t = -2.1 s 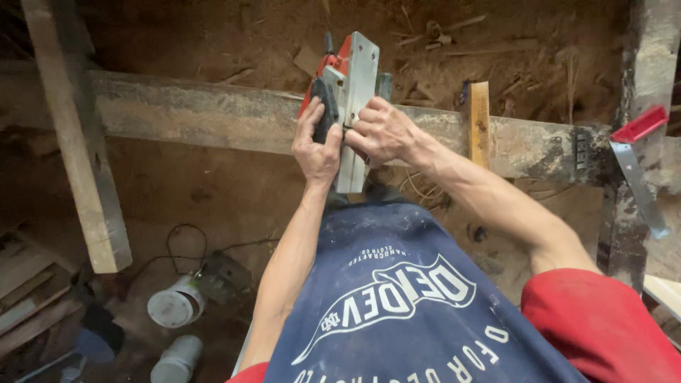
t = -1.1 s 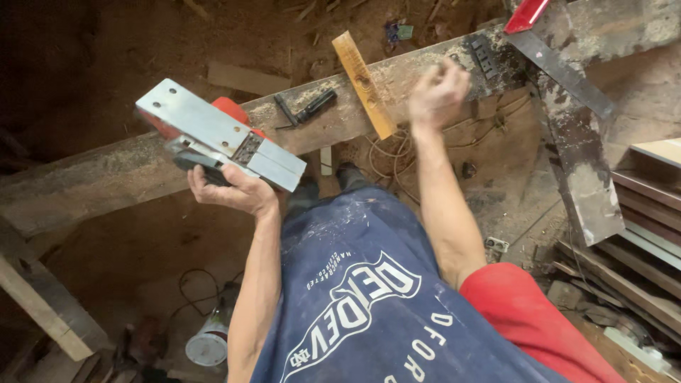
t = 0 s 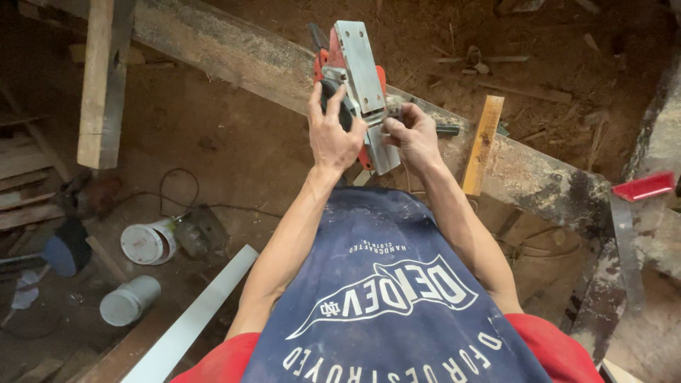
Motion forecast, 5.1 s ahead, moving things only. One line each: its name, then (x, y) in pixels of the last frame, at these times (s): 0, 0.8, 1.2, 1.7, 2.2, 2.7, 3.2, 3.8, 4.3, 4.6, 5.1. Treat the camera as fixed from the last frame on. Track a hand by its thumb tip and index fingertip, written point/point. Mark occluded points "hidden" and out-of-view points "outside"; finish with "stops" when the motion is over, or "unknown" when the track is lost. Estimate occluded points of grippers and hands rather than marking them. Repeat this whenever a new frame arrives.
red electric planer with silver base: (356, 94) (358, 92) (356, 92) (355, 91) (355, 91) (358, 87) (357, 90) (356, 88) (361, 91) (364, 90) (370, 92)
black metal blade clamp plate: (392, 111) (404, 107) (370, 119) (369, 118) (369, 118) (362, 119) hidden hidden (366, 121) (364, 118) hidden
left hand: (357, 117)/(341, 88) (355, 116)/(342, 86) (356, 121)/(341, 87) (357, 119)/(340, 86) (358, 118)/(338, 87) (346, 113)/(341, 73) (347, 117)/(338, 77) (346, 109)/(338, 67) (345, 119)/(337, 81) (349, 114)/(338, 79) (364, 111)/(352, 78)
right hand: (389, 115)/(389, 112) (399, 117)/(398, 108) (381, 129)/(375, 114) (386, 129)/(375, 117) (381, 129)/(372, 114) (382, 135)/(366, 119) (370, 129)/(361, 116) (361, 121)/(362, 116) (378, 119)/(380, 116) (375, 117)/(378, 114) (405, 122)/(408, 120)

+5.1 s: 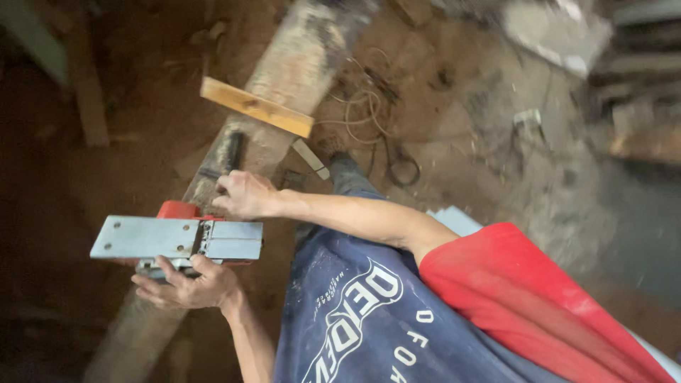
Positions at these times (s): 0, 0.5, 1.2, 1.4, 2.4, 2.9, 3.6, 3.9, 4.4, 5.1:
red electric planer with silver base: (178, 239) (183, 243) (210, 239) (210, 239) (210, 239) (210, 239) (187, 249) (182, 249) stops
small metal bolt: hidden hidden hidden hidden hidden hidden (241, 219) (225, 222) (225, 224) hidden
left hand: (192, 254)/(161, 257) (204, 257)/(184, 246) (323, 249)/(321, 240) (419, 212)/(413, 210) (405, 145)/(401, 144) (378, 191)/(374, 188) (214, 248)/(177, 262) stops
right hand: (216, 202)/(220, 191) (343, 204)/(344, 200) (421, 203)/(419, 203) (445, 179)/(442, 179) (424, 111)/(427, 110) (390, 185)/(388, 181) (247, 219)/(242, 209) (229, 222)/(223, 217) (232, 218)/(224, 219) (226, 226)/(217, 229)

